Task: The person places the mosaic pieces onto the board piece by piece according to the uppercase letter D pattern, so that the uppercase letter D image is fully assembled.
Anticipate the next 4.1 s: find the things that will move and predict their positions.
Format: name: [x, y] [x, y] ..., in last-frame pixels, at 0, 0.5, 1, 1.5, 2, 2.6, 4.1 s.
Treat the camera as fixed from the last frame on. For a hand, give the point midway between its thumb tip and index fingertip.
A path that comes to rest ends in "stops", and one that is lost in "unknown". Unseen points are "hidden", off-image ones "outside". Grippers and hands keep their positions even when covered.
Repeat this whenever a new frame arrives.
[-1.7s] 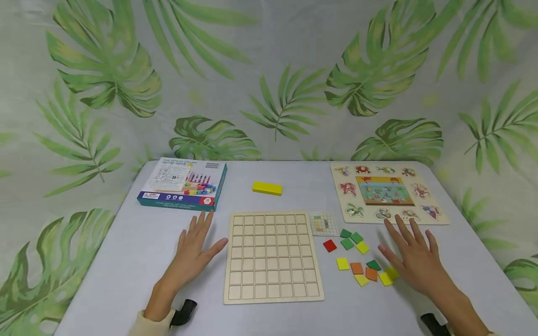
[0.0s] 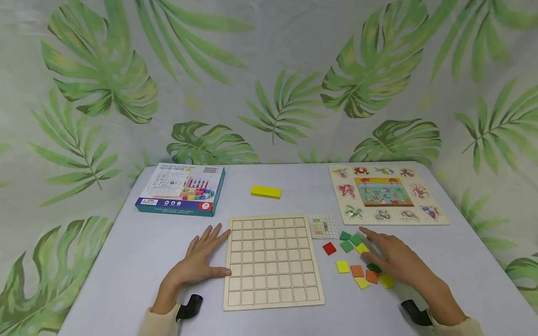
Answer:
green square tile: [356, 240] [356, 240] [356, 239] [359, 240] [357, 237] [325, 226] [256, 224]
right hand: [362, 244] [358, 240] [356, 240] [359, 242] [359, 234] [328, 223] [262, 220]

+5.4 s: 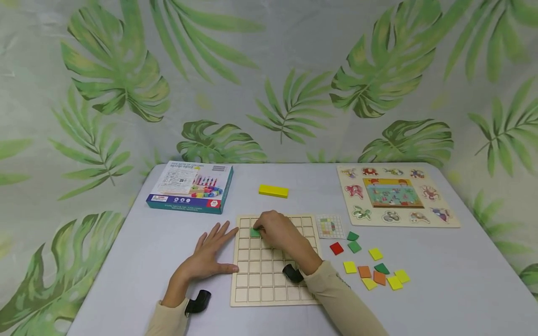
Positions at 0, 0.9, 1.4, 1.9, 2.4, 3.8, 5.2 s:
green square tile: [354, 246] [354, 246] [354, 246] [354, 246] [354, 246] [355, 247] [339, 237]
right hand: [260, 228] [269, 227] [288, 232] [312, 243] [341, 245] [354, 248] [340, 237]

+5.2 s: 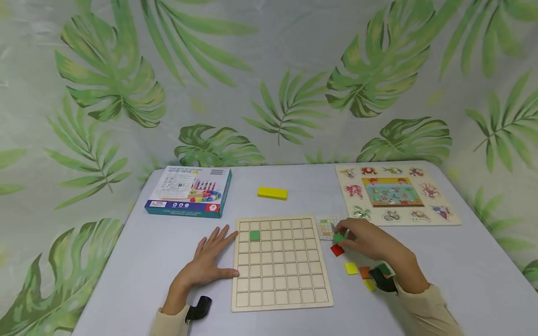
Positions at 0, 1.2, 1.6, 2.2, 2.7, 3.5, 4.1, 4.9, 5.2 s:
green square tile: [339, 238] [296, 228] [274, 221] [265, 231] [266, 234] stops
right hand: [340, 238] [297, 229] [276, 223] [267, 233] [267, 234] [268, 236] [285, 233] [329, 252] [349, 254]

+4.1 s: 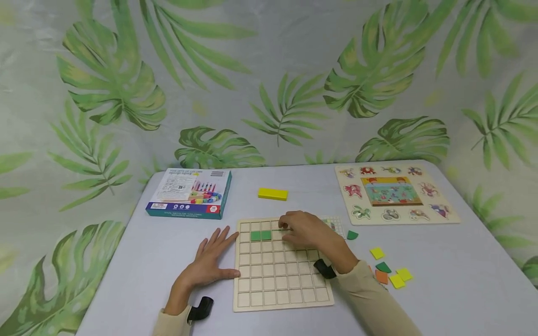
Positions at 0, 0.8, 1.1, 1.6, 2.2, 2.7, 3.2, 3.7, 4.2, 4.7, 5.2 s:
yellow square tile: [377, 253] [377, 253] [377, 253] [377, 253] [377, 252] [375, 250] [357, 239] [327, 232] [300, 233] [283, 235] [281, 238]
right hand: [285, 233] [328, 251] [349, 253] [371, 254] [377, 254] [376, 254] [359, 242] [330, 234] [304, 234] [286, 233] [282, 239]

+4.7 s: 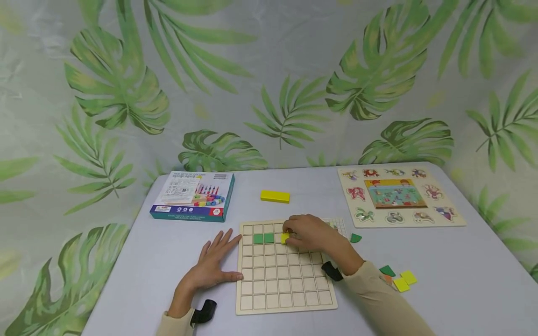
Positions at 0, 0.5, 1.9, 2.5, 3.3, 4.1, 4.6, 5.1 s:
right hand: [289, 236] [285, 241] [282, 238] [290, 240] [344, 256] [353, 270] stops

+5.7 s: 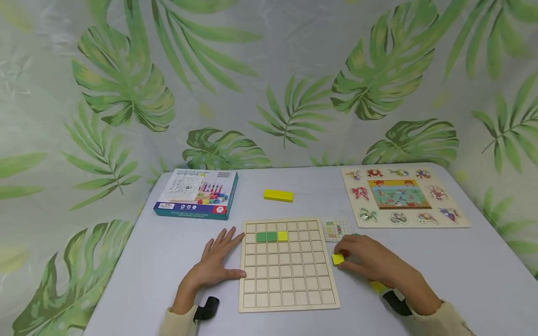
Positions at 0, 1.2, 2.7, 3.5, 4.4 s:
yellow square tile: [338, 259] [278, 244] [262, 247] stops
right hand: [338, 260] [281, 246] [266, 247] [266, 248] [313, 259]

